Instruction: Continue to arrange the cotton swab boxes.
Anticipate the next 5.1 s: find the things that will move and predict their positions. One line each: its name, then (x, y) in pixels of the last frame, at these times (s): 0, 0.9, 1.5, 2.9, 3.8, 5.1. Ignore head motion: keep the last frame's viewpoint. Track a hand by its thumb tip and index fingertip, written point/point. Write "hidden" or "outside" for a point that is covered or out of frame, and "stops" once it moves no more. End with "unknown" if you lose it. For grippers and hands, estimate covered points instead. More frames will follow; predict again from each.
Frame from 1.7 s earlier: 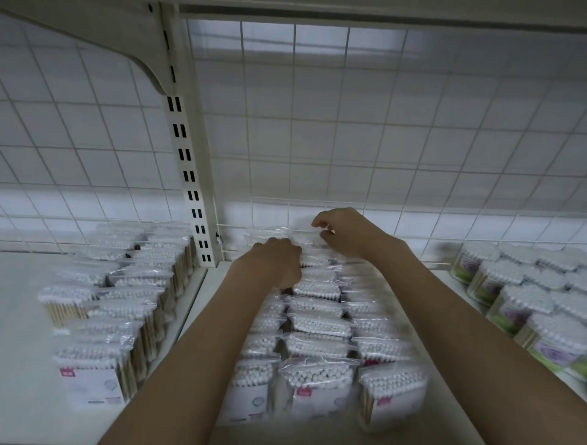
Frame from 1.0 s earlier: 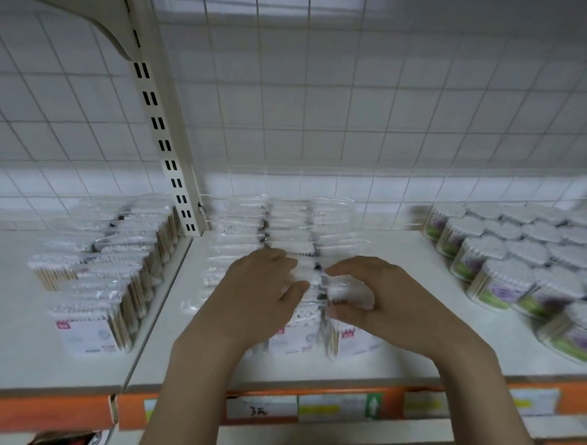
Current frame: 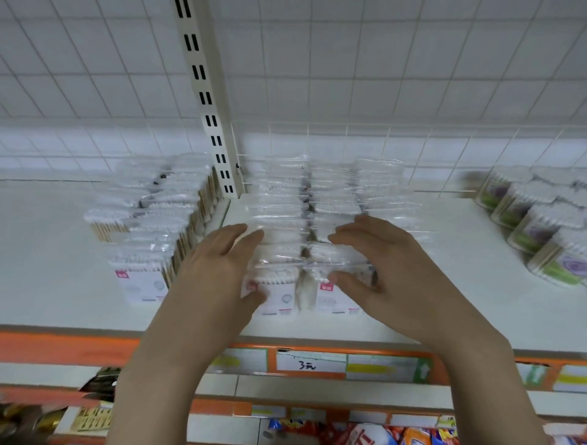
cotton swab pack with pink logo: (278, 257) (275, 256) (274, 235) (276, 235) (280, 258) (290, 260)
cotton swab pack with pink logo: hidden hidden hidden hidden (277, 231) (283, 220)
left hand: (268, 285)/(265, 220) (258, 285)/(257, 269) (257, 279)/(254, 267) (254, 281)/(257, 262) (265, 277)/(256, 250) (264, 253)/(271, 250)
right hand: (329, 274)/(326, 238) (300, 244)/(295, 231) (291, 210)/(285, 211) (304, 209)/(286, 202) (293, 226)/(282, 219) (296, 195)/(293, 199)

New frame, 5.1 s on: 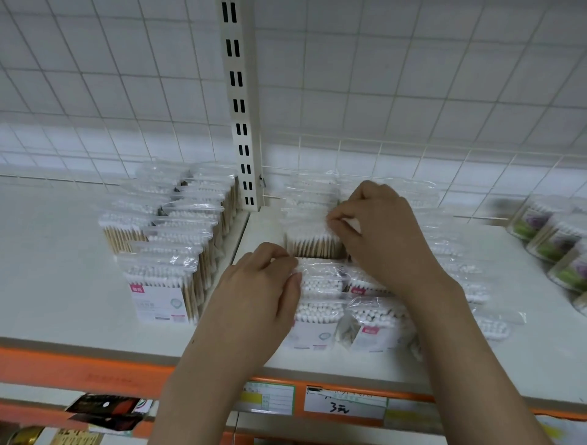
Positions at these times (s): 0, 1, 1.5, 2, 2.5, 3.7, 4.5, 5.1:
cotton swab pack with pink logo: (314, 239) (331, 207) (320, 225) (311, 246) (320, 248) stops
cotton swab pack with pink logo: hidden (301, 240) (301, 240) (301, 240) (307, 221) (329, 191) (314, 215) (312, 232)
left hand: (296, 274)/(300, 271) (302, 269)/(307, 258) (300, 268)/(303, 263) (300, 265)/(301, 260) (304, 256)/(296, 238) (305, 254)/(300, 255) (307, 250)/(302, 248) (306, 240)/(304, 212)
right hand: (330, 213)/(325, 216) (352, 205)/(361, 211) (350, 198)/(349, 184) (319, 234)/(307, 224) (330, 210)/(321, 202) (373, 176)/(357, 185) (333, 197)/(324, 191) (329, 217)/(310, 220)

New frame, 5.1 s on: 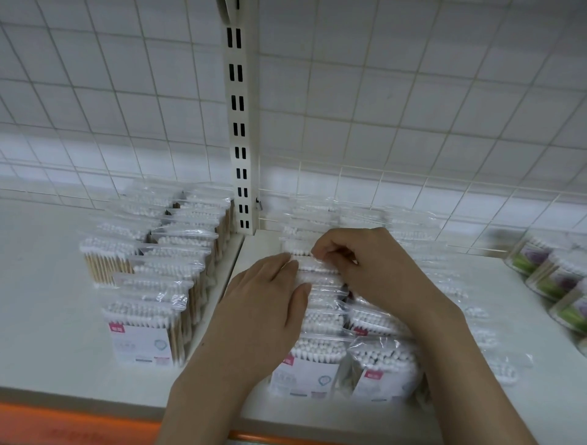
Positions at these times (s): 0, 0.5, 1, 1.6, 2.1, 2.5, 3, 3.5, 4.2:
cotton swab pack with pink logo: (301, 246) (301, 246) (301, 246) (315, 248) (354, 213) (360, 209) (360, 220) (351, 229) (321, 237)
left hand: (307, 278)/(304, 245) (310, 276)/(306, 246) (312, 271)/(303, 250) (312, 272)/(299, 249) (315, 272)/(308, 247) (314, 275)/(309, 254) (314, 277)/(308, 255) (313, 277)/(308, 256) (313, 276)/(306, 260)
right hand: (330, 250)/(310, 252) (341, 257)/(330, 259) (347, 242)/(333, 245) (329, 234)/(323, 243) (381, 172)/(361, 177) (374, 182)/(375, 197) (374, 189)/(356, 190) (369, 185)/(349, 187) (317, 196)/(300, 203)

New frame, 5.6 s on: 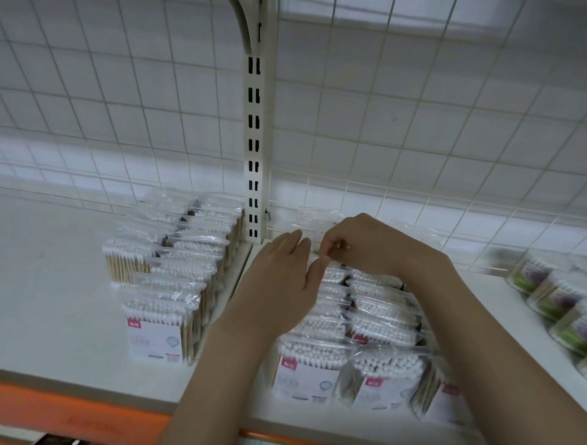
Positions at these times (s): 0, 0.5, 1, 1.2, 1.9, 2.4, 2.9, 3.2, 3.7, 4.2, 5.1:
cotton swab pack with pink logo: hidden (313, 233) (313, 233) (315, 233) (321, 229) (334, 218) (333, 221) (324, 239) stops
cotton swab pack with pink logo: hidden hidden hidden hidden hidden hidden hidden hidden (311, 222) (317, 222) (331, 209)
left hand: (326, 253)/(315, 235) (321, 255)/(312, 243) (327, 259)/(310, 250) (328, 258)/(311, 249) (325, 261)/(309, 251) (325, 262)/(309, 252) (324, 260)/(307, 255) (323, 260)/(307, 256) (328, 247)/(309, 256) (325, 246)/(311, 227) (326, 246)/(317, 231)
right hand: (329, 247)/(318, 256) (333, 240)/(315, 244) (341, 221)/(328, 225) (327, 233)/(325, 229) (333, 215)/(327, 224) (348, 195)/(356, 206) (351, 199)/(345, 189) (334, 222)/(323, 218) (345, 238)/(321, 234) (332, 217)/(325, 212) (359, 178)/(351, 185)

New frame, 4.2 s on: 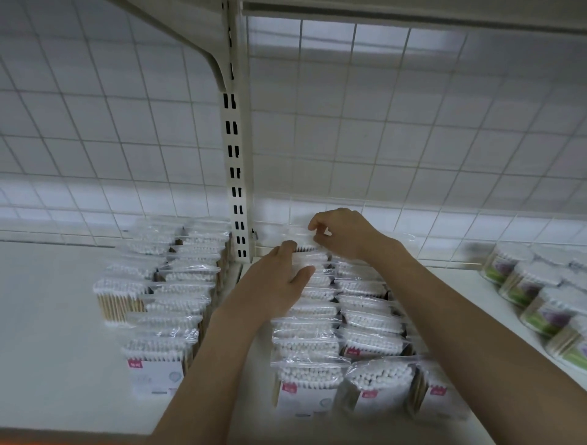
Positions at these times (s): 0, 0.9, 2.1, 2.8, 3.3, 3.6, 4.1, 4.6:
cotton swab pack with pink logo: (303, 239) (314, 228) (307, 245) (309, 245) hidden hidden hidden hidden
left hand: (312, 264)/(298, 245) (313, 264)/(303, 248) (306, 257)/(299, 261) (306, 252)/(292, 240) (271, 288)/(263, 273) (188, 315)/(189, 279) (69, 330)/(84, 297) (118, 351)/(133, 319)
right hand: (316, 232)/(309, 227) (338, 196)/(331, 203) (311, 232)/(297, 234) (326, 228)/(311, 222) (312, 278)/(302, 262) (270, 305)/(259, 284) (189, 321)/(176, 305) (161, 364)/(165, 341)

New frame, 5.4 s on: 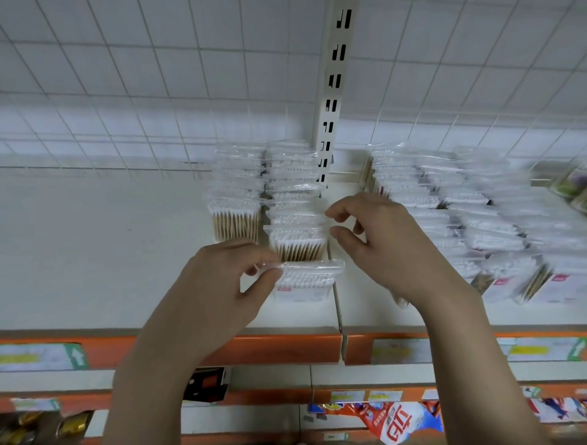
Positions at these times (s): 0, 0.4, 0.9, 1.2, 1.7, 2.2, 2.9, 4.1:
cotton swab pack with pink logo: (299, 246) (299, 246) (321, 202) (322, 198) (316, 225) (299, 248) (306, 244) (306, 244)
cotton swab pack with pink logo: (296, 220) (296, 220) (296, 220) (296, 220) (296, 220) (296, 220) (296, 220) (347, 192)
left hand: (280, 270)/(284, 268) (274, 272)/(272, 280) (275, 266)/(271, 276) (278, 261)/(273, 269) (282, 260)/(277, 269) (289, 262)/(280, 262) (288, 260)/(284, 245) (288, 242)/(287, 229)
right hand: (333, 225)/(323, 211) (315, 223)/(305, 222) (362, 186)/(350, 192) (349, 199)/(348, 190) (344, 205)/(331, 194) (318, 234)/(294, 222) (346, 234)/(325, 226) (378, 163)/(360, 164)

